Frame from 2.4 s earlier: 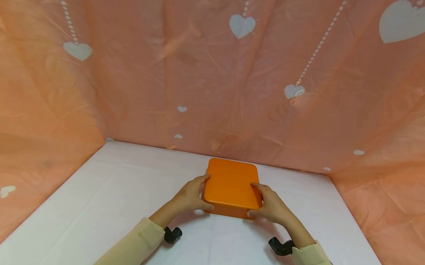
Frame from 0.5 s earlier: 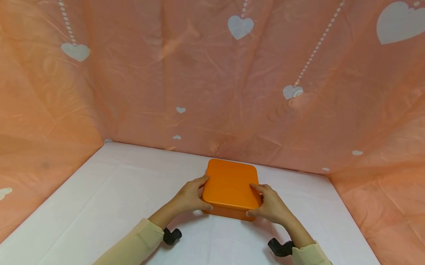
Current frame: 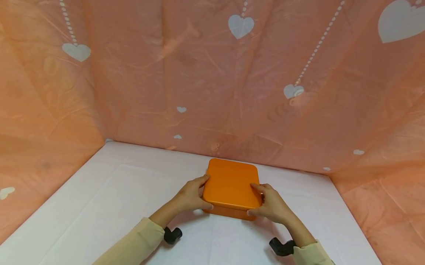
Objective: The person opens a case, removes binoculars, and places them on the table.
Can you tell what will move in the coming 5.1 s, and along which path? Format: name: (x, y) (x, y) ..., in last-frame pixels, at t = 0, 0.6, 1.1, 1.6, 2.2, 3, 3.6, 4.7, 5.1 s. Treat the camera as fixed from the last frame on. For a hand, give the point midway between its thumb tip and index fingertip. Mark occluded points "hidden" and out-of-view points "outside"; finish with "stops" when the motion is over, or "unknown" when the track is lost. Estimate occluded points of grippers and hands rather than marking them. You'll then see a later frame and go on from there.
orange square lid: (232, 183) (232, 183) (232, 183) (233, 183) (233, 183) (233, 183) (234, 181) (233, 176) (228, 173)
left hand: (208, 191) (208, 191) (208, 191) (208, 191) (208, 191) (209, 191) (210, 189) (209, 185) (203, 182)
right hand: (246, 198) (246, 198) (247, 198) (247, 198) (247, 197) (248, 197) (249, 194) (248, 190) (243, 186)

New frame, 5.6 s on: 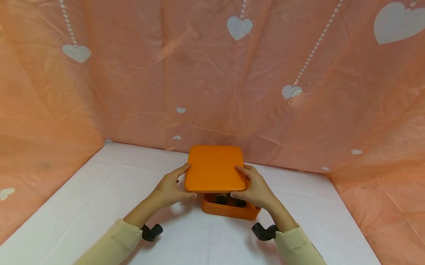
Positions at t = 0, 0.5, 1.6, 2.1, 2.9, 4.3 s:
orange square lid: (216, 168) (202, 166) (175, 168) (163, 173) (156, 181) (153, 191)
left hand: (191, 179) (176, 178) (149, 180) (136, 187) (129, 195) (127, 203)
right hand: (231, 180) (218, 177) (192, 178) (180, 184) (174, 191) (169, 201)

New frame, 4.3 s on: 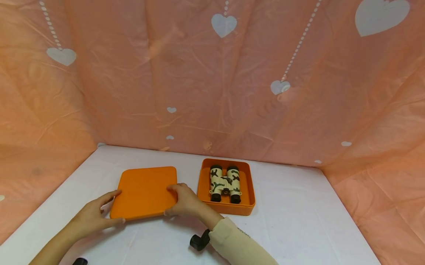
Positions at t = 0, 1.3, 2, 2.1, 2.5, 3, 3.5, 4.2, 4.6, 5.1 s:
left hand: (120, 206) (122, 211) (121, 212) (121, 211) (125, 199) (143, 188) (167, 183) (193, 187) (199, 187) (202, 186)
right hand: (163, 202) (165, 207) (163, 206) (162, 206) (163, 198) (182, 184) (208, 180) (221, 181) stops

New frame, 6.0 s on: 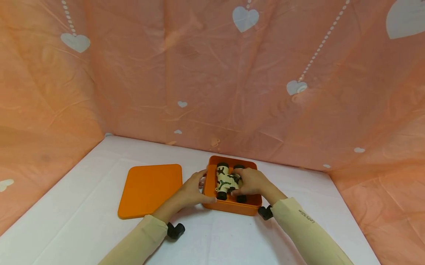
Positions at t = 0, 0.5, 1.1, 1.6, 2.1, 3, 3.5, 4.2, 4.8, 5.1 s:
camouflage binoculars: (231, 181) (231, 181) (231, 181) (232, 181) (231, 179) (231, 175) (233, 171) (239, 168) (247, 167) (251, 167)
right hand: (229, 183) (227, 183) (227, 183) (227, 183) (226, 182) (227, 177) (229, 174) (235, 171) (243, 170) (248, 170)

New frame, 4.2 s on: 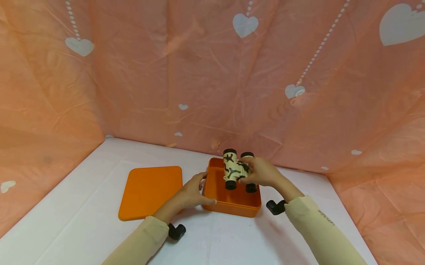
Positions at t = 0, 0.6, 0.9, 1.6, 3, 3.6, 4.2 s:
camouflage binoculars: (239, 169) (247, 169) (251, 169) (260, 169) (278, 176) (279, 182) (278, 188)
right hand: (235, 172) (243, 172) (247, 172) (257, 172) (274, 178) (276, 184) (274, 189)

